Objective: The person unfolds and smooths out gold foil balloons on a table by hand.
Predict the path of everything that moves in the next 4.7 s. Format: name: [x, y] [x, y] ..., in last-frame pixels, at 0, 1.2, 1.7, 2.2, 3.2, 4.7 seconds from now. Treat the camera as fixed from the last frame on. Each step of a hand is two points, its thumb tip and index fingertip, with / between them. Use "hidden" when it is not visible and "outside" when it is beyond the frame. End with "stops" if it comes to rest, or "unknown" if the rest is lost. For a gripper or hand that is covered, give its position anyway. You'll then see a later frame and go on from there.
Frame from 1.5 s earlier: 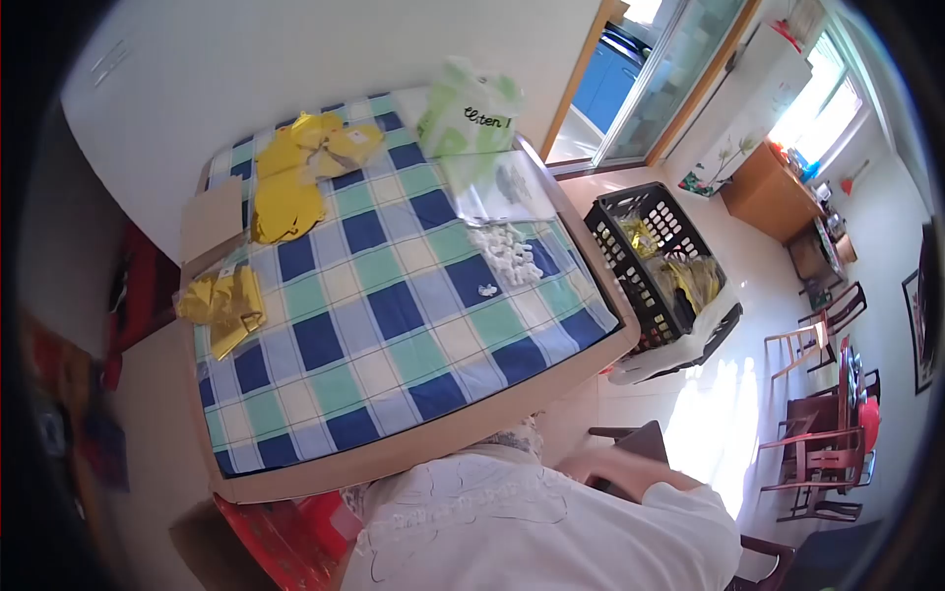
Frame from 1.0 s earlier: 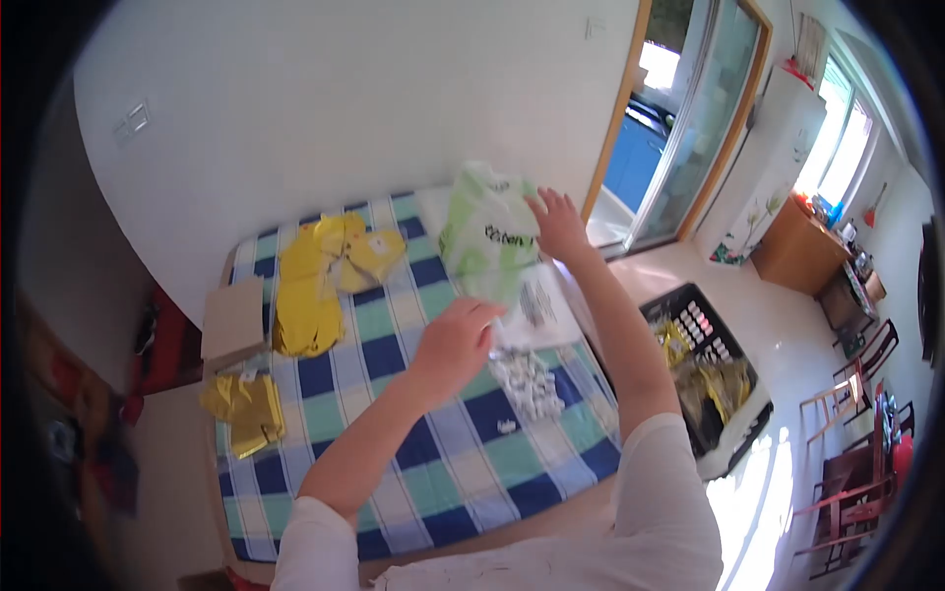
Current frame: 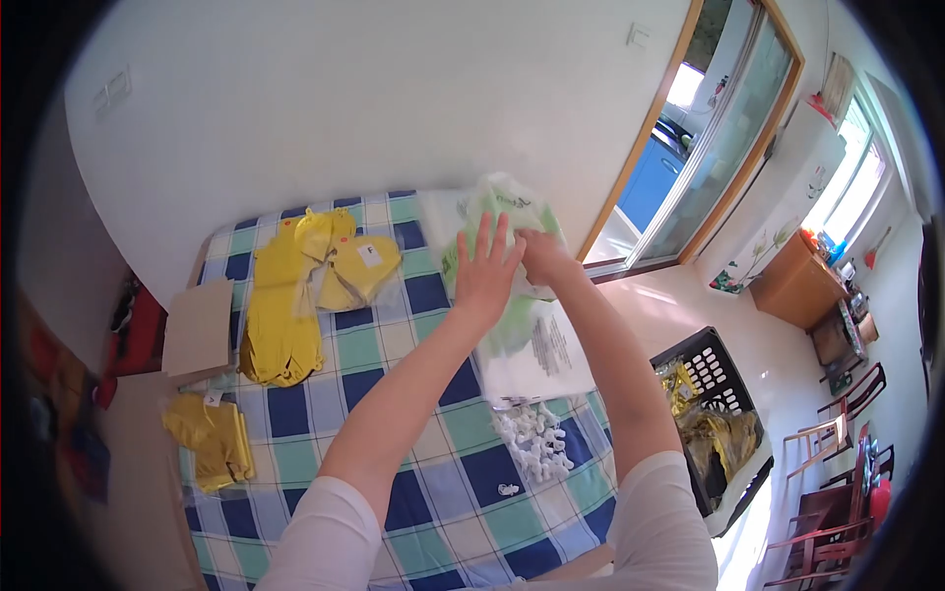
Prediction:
green and white plastic shopping bag: [509, 236] [508, 252] stops
bundle of clear plastic straws: hidden hidden [494, 247] [425, 471] [421, 446] [594, 428]
left hand: [498, 270]/[516, 242] [484, 298]/[491, 282] [464, 343]/[428, 278] [420, 520]/[406, 496] [370, 514]/[367, 509] [459, 569]/[462, 565]
right hand: [530, 266]/[513, 231] [527, 245]/[533, 223] [468, 275]/[474, 265] [395, 497]/[395, 489] [376, 468]/[388, 464] [589, 456]/[605, 429]

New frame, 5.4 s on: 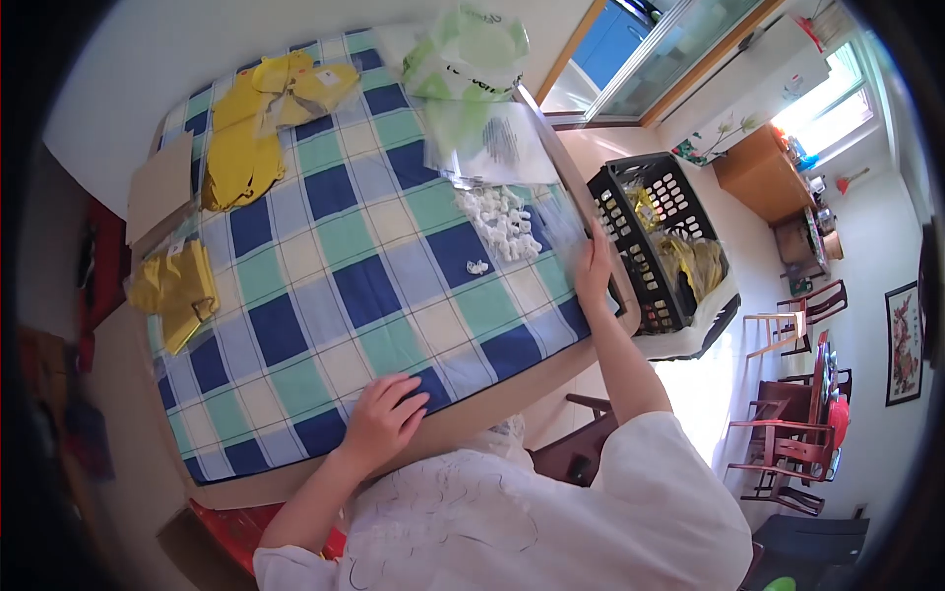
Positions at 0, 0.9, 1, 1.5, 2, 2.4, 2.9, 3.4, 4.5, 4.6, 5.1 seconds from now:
stack of gold foil F balloons: [314, 92] [314, 92] [314, 92] [314, 92] [315, 92] [313, 116] [333, 349] [346, 342] [357, 356] [359, 354] [375, 328]
clear plastic bag labeled F: [310, 93] [310, 93] [310, 93] [310, 93] [310, 95] [309, 120] [331, 353] [344, 347] [348, 355] [349, 357] [367, 328]
left hand: [418, 408]/[423, 398] [353, 443]/[338, 413] [352, 443]/[339, 413] [352, 444]/[338, 418] [302, 321]/[294, 298] [274, 326]/[272, 310] [267, 361]/[267, 340] [252, 356]/[262, 345] [266, 372]/[269, 355] [248, 363]/[254, 348] [221, 328]/[228, 338]
right hand: [589, 243]/[595, 220] [598, 277]/[605, 252] [600, 277]/[609, 252] [504, 273]/[502, 255] [325, 101]/[338, 86] [333, 113]/[338, 110] [368, 308]/[371, 275] [385, 274]/[385, 273] [377, 318]/[376, 312] [381, 317]/[380, 310] [422, 318]/[418, 307]

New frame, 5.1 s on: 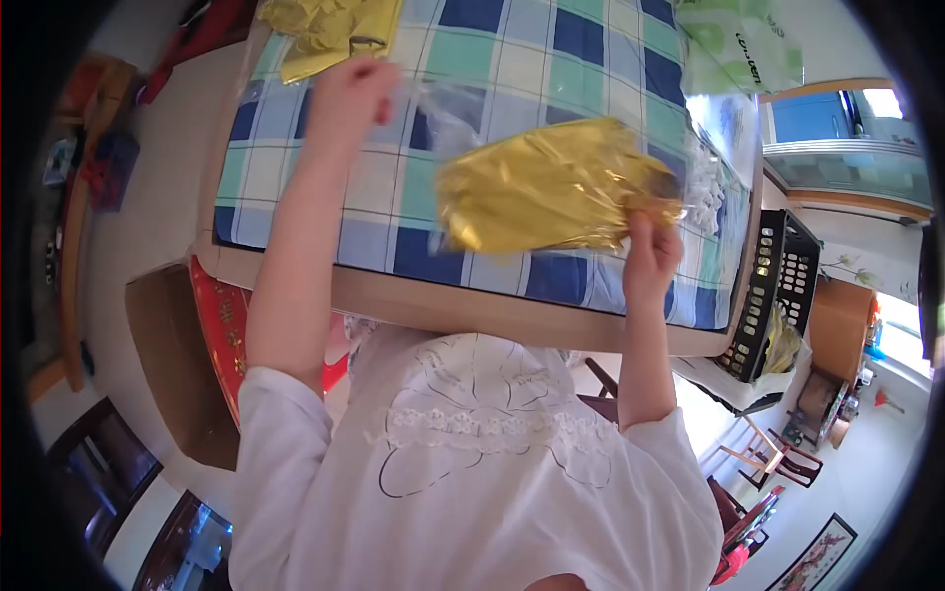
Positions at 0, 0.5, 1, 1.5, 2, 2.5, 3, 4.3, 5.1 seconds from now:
stack of gold foil F balloons: [554, 186] [595, 196] [566, 191] [587, 177] [574, 181] [537, 186] [495, 214] [491, 99] [506, 109]
clear plastic bag labeled F: [543, 180] [580, 188] [541, 176] [565, 185] [535, 185] [514, 196] [527, 203] [590, 258] [590, 258]
left hand: [400, 70]/[398, 86] [474, 136]/[493, 110] [393, 118]/[407, 124] [397, 131]/[418, 165] [359, 144]/[380, 175] [480, 191]/[470, 157] [488, 224]/[489, 185] [421, 63]/[496, 61] [431, 66]/[484, 63]
right hand: [631, 213]/[632, 200] [679, 201]/[670, 179] [666, 193]/[652, 166] [683, 181]/[670, 167] [664, 160]/[646, 161] [624, 173]/[614, 184] [643, 149]/[623, 155] [604, 68]/[594, 69] [600, 174]/[591, 165]

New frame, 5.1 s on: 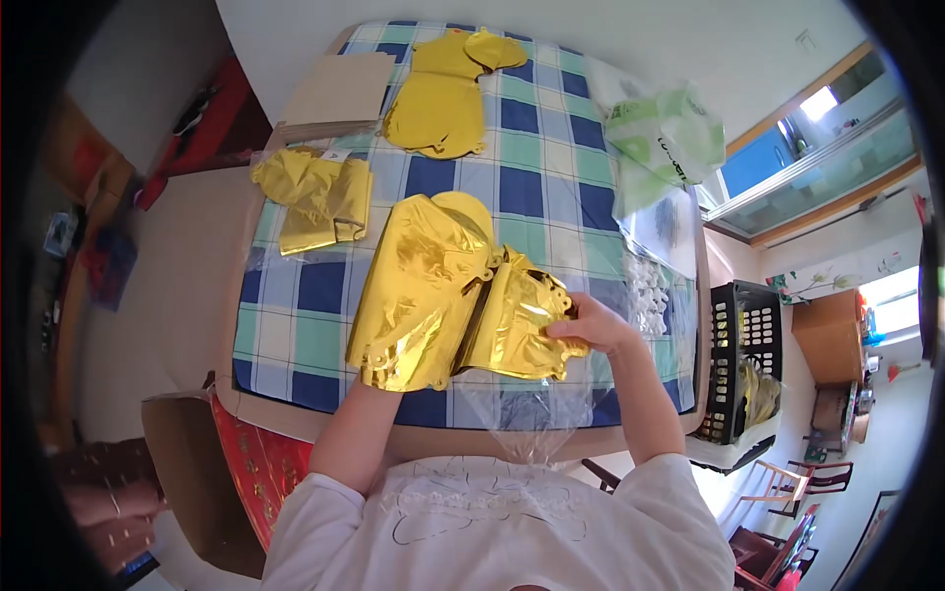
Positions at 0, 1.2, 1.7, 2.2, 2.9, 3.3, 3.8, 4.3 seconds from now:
stack of gold foil F balloons: [461, 298] [618, 2] [570, 89] [572, 99] stops
clear plastic bag labeled F: [532, 402] [571, 318] [560, 326] [557, 327] [419, 326] [260, 361] [227, 373] [296, 380]
stack of gold foil A balloons: [316, 198] [316, 198] [316, 198] [316, 198] [316, 198] [316, 198] [290, 199] [455, 311]
clear plastic bag labeled A: [313, 204] [313, 204] [313, 204] [313, 204] [313, 204] [313, 204] [285, 205] [453, 301]
left hand: [401, 260]/[442, 250] [531, 381]/[548, 349] [528, 382]/[548, 351] [497, 357]/[513, 345] [417, 313]/[397, 278] [321, 327]/[330, 287] [245, 329]/[249, 336] [314, 324]/[314, 333]
right hand: [543, 326]/[537, 316] outside [569, 128]/[574, 131] [591, 161]/[608, 159] [462, 300]/[468, 278] [319, 316]/[302, 295] [315, 196]/[311, 189] [522, 277]/[530, 250]

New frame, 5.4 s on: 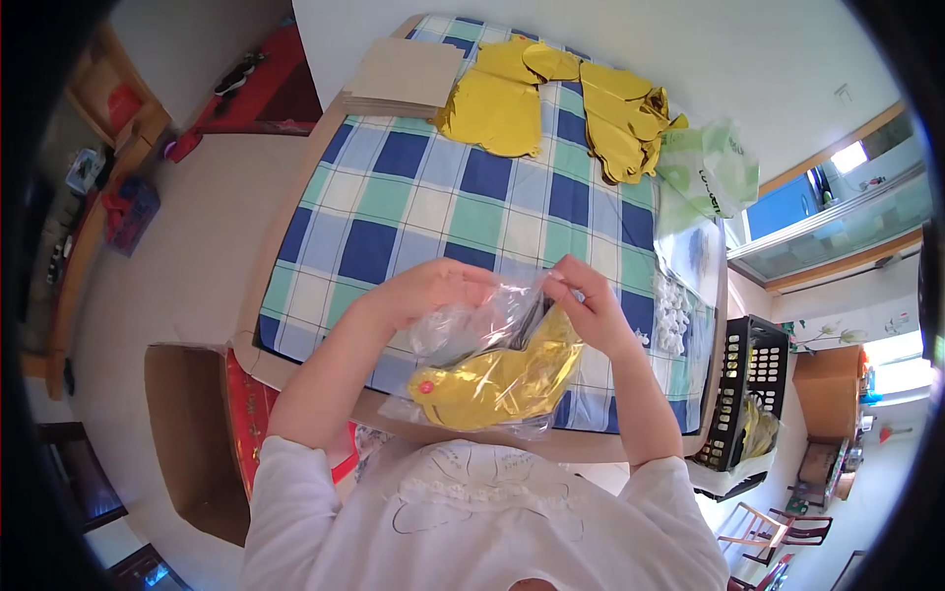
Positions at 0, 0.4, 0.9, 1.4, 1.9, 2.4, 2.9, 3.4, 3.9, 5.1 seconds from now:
clear plastic bag labeled F: [440, 331] [447, 355] [451, 381] [344, 360] [438, 372] [459, 405] [377, 343] [378, 324] hidden [394, 279]
stack of gold foil A balloons: [502, 378] [498, 393] [504, 408] [530, 367] [521, 405] [528, 416] [519, 360] [532, 266] [522, 264] [522, 264]
clear plastic bag labeled A: [499, 362] [497, 375] [503, 385] [527, 351] [511, 386] [518, 394] [518, 340] [514, 274] stops
left hand: [489, 297]/[512, 299] [485, 317]/[503, 313] [488, 342]/[491, 343] [362, 303]/[365, 308] [488, 333]/[504, 336] [490, 348]/[503, 346] [365, 259]/[370, 310] [382, 276]/[379, 290] [426, 321]/[426, 315] [451, 273]/[441, 272]
right hand: [547, 286]/[540, 286] [519, 305]/[527, 294] [514, 305]/[522, 302] [572, 292]/[577, 299] [537, 312]/[548, 314] [530, 320]/[544, 323] [566, 278]/[573, 280] [483, 347]/[480, 333] [501, 310]/[492, 285] [502, 294]/[487, 272]

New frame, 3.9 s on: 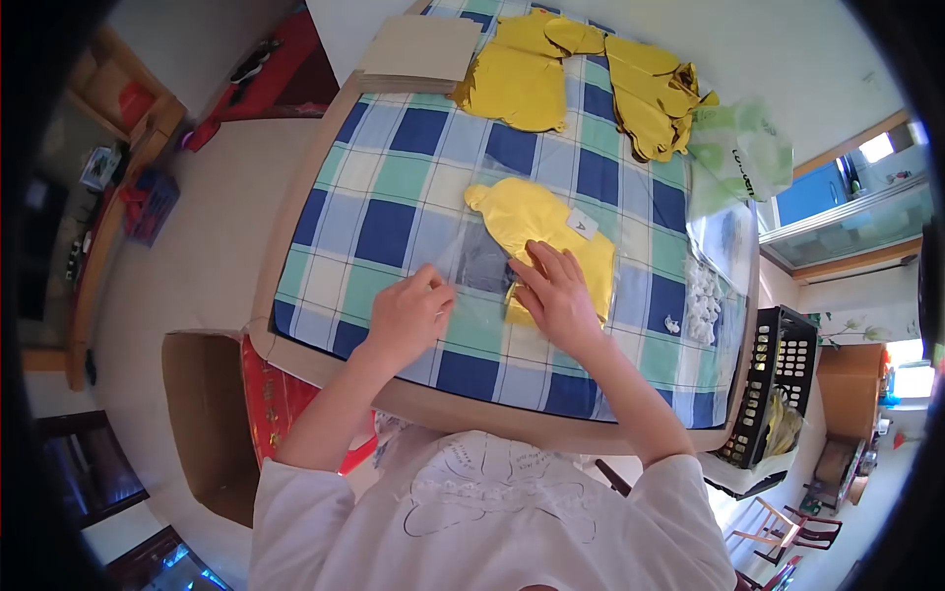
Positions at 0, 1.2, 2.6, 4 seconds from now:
clear plastic bag labeled F: hidden [413, 261] [429, 229] [498, 290]
stack of gold foil A balloons: [546, 244] [546, 244] [546, 244] [597, 245]
clear plastic bag labeled A: [532, 256] [537, 254] [531, 253] [639, 270]
left hand: [445, 305]/[446, 298] [473, 254]/[463, 252] [436, 178]/[433, 187] [537, 252]/[540, 243]
right hand: [526, 294]/[516, 267] [526, 277]/[511, 253] [512, 309]/[504, 276] [665, 235]/[663, 217]

